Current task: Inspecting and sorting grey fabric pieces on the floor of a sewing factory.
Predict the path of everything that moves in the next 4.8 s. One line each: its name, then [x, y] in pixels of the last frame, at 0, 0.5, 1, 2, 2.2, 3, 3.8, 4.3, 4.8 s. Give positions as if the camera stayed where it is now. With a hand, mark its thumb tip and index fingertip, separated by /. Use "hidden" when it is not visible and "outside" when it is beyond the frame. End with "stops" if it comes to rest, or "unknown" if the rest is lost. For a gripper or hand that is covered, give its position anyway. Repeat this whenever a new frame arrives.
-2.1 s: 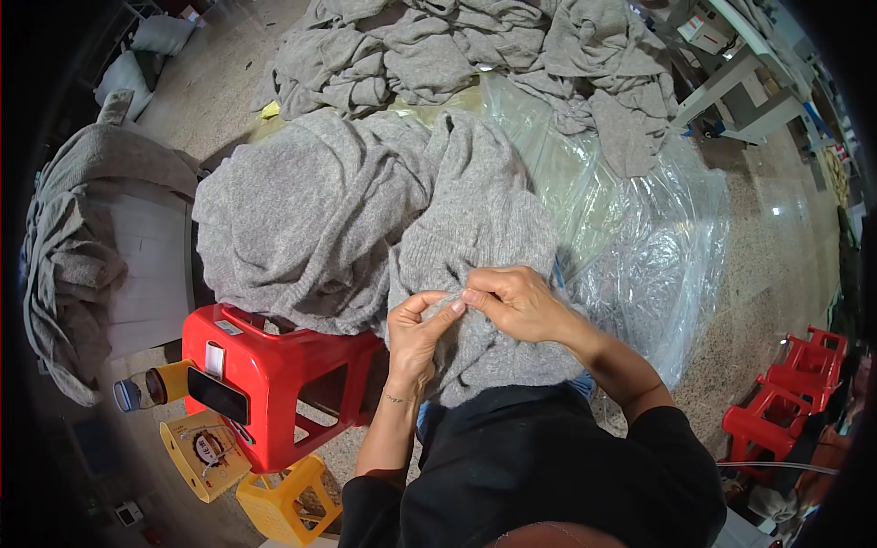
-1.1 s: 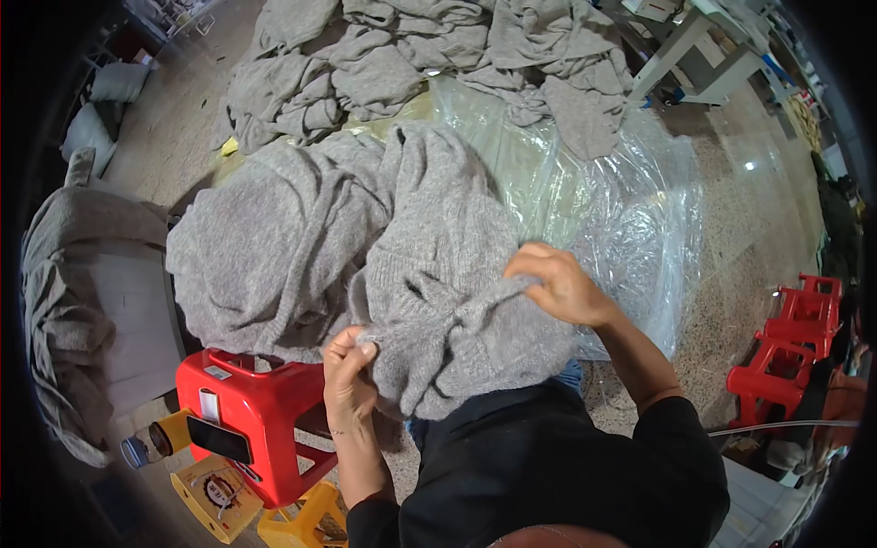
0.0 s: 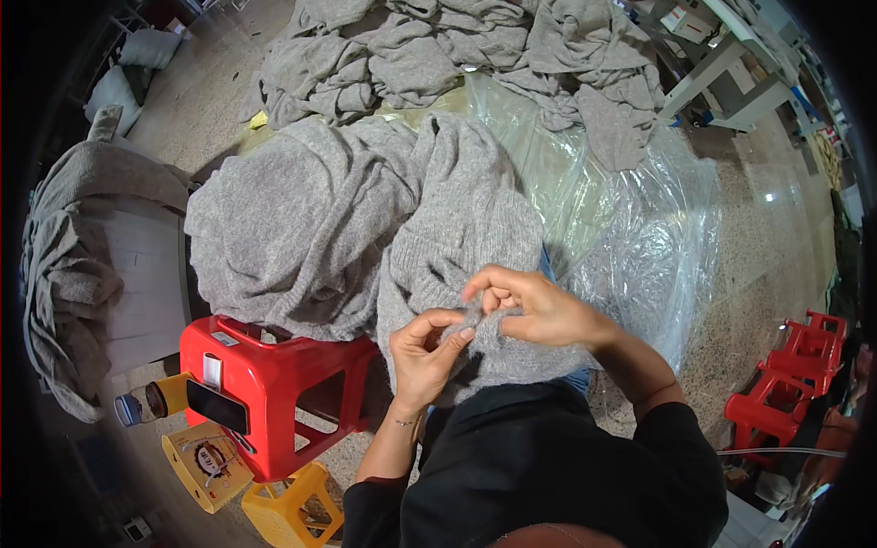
grey knit sweater: [463, 278] [462, 271] [461, 271] [464, 272] [473, 283] [469, 278] [483, 289] [468, 275] [461, 270]
left hand: [469, 331]/[464, 319] [449, 332]/[448, 325] [447, 328]/[449, 322] [455, 323]/[456, 313] [431, 320]/[431, 312] [451, 309]/[447, 297] [388, 327]/[392, 324] [428, 305]/[432, 301] [451, 314]/[446, 307]
right hand: [504, 323]/[481, 312] [479, 339]/[484, 334] [481, 333]/[478, 322] [486, 308]/[484, 302] [531, 275]/[517, 264] [456, 296]/[468, 296] [555, 271]/[542, 260] [547, 309]/[545, 293] [487, 315]/[470, 303]

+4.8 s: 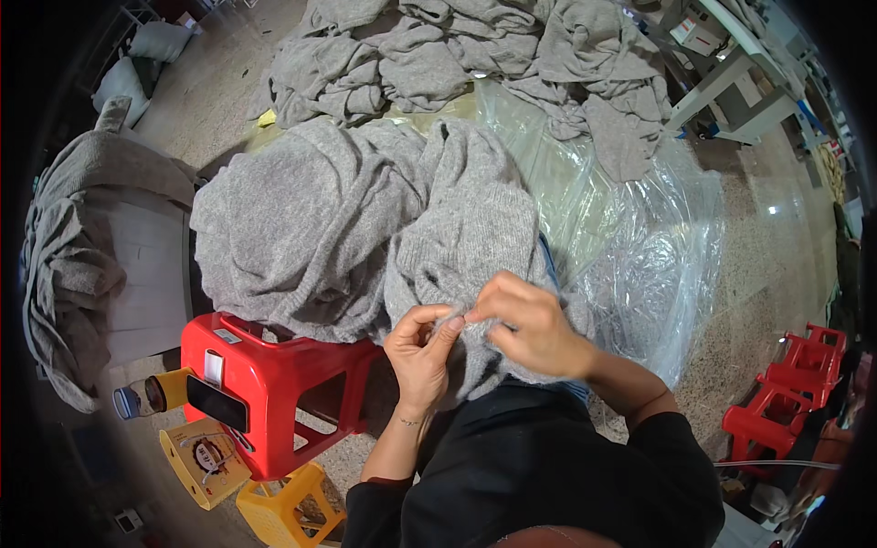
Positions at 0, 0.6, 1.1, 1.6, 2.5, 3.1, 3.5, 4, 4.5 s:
grey knit sweater: [469, 277] [472, 273] [473, 281] [475, 274] [471, 277] [472, 281] [475, 279] [646, 234] [490, 49]
left hand: [458, 320]/[453, 313] [452, 326]/[445, 321] [457, 341]/[452, 335] [459, 339]/[452, 339] [455, 341]/[450, 342] [452, 335]/[450, 337] [454, 334]/[451, 319] [457, 310]/[466, 275] [534, 370]/[544, 342]
right hand: [493, 322]/[477, 310] [481, 343]/[484, 335] [493, 362]/[482, 341] [482, 354]/[493, 341] [473, 349]/[481, 340] [487, 333]/[470, 321] [487, 322]/[479, 316] unknown

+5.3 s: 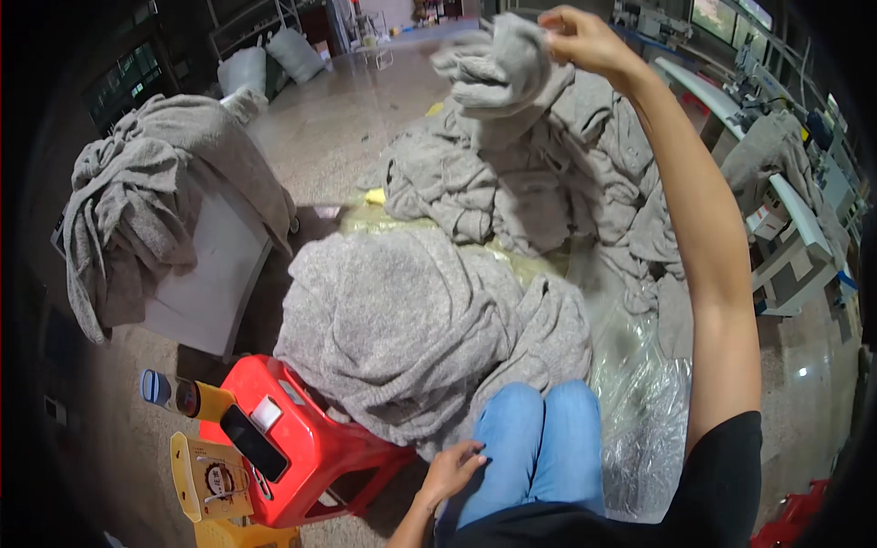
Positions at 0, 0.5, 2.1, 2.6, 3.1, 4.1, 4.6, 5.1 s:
grey knit sweater: [545, 336] [545, 336] [590, 297] [469, 212] [660, 448] [563, 448] stops
left hand: [481, 457]/[478, 444] [479, 413]/[478, 407] [611, 173]/[612, 158] unknown
right hand: [551, 37]/[545, 29] [566, 374]/[567, 375] [533, 336]/[558, 318] [625, 334]/[628, 325] unknown

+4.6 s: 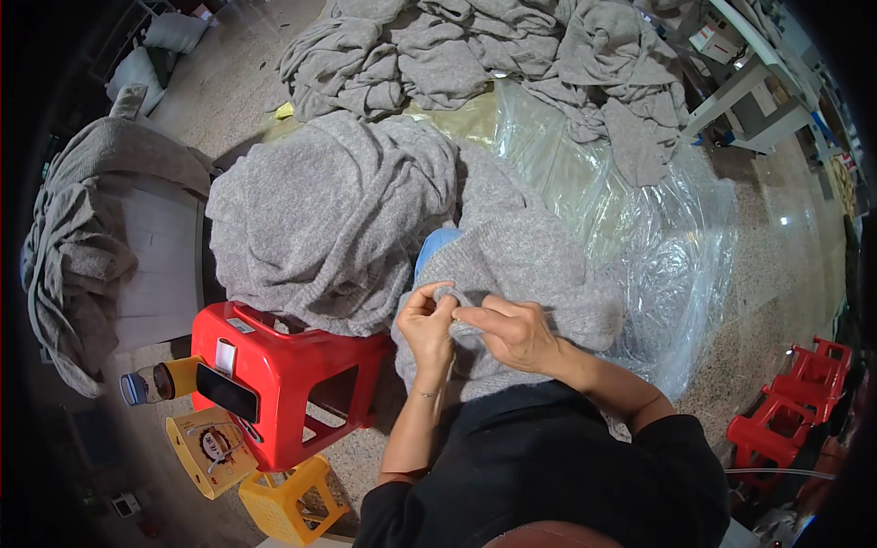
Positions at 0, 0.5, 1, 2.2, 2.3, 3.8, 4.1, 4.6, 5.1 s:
left hand: [450, 295]/[449, 284] [457, 313]/[457, 309] [460, 319]/[456, 310] [460, 308]/[456, 296] [462, 308]/[460, 295] [465, 308]/[464, 294] [458, 306]/[458, 292] [445, 303]/[449, 293] [435, 296]/[440, 297]
right hand: [484, 329]/[464, 312] [488, 326]/[479, 318] [485, 330]/[481, 315] [483, 307]/[490, 304] [482, 305]/[489, 301] [485, 312]/[481, 307] [481, 314]/[481, 313] [499, 316]/[501, 298] [575, 289]/[562, 267]

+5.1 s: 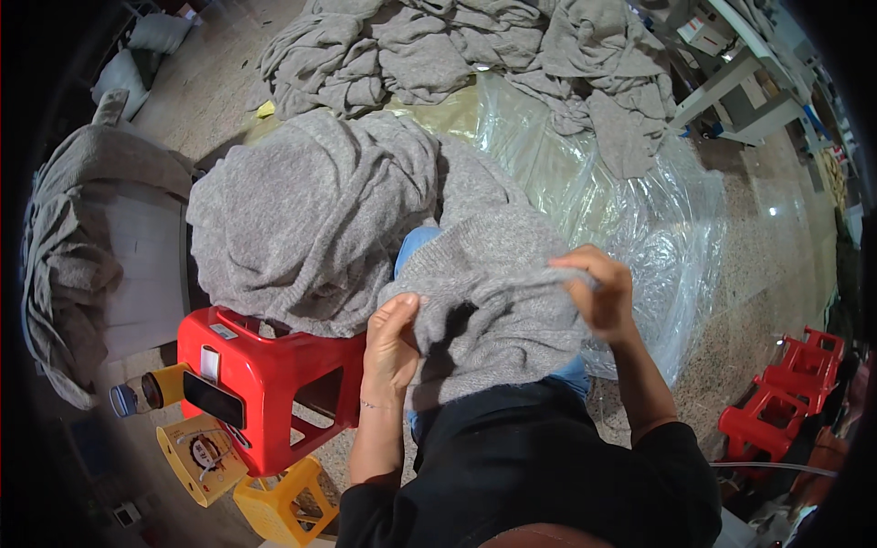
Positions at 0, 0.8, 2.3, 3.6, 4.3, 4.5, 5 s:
left hand: [412, 298]/[418, 299] [458, 326]/[455, 320] [456, 313]/[454, 301] [415, 299]/[415, 290] [427, 303]/[431, 302] [424, 297]/[429, 297] [428, 282]/[433, 280]
right hand: [557, 288]/[543, 266] [491, 332]/[473, 319] [463, 295]/[470, 293] [492, 314]/[494, 293] [532, 319]/[537, 313] [499, 351]/[496, 341] [457, 349]/[440, 339]

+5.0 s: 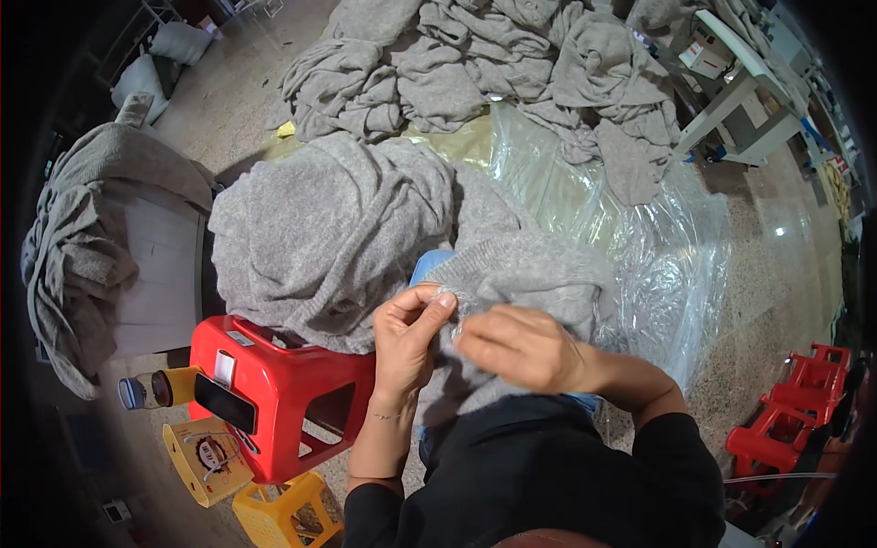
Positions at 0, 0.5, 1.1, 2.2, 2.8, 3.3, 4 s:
left hand: [449, 294]/[453, 292] [466, 322]/[459, 309] [462, 330]/[453, 322] [466, 339]/[471, 320] [443, 311]/[448, 315] [477, 340]/[473, 328] [425, 307]/[424, 296]
right hand: [475, 355]/[461, 343] [488, 326]/[476, 309] [485, 334]/[487, 325] [496, 327]/[494, 317] [469, 313]/[474, 308] [471, 319]/[482, 318] [489, 321]/[488, 307]

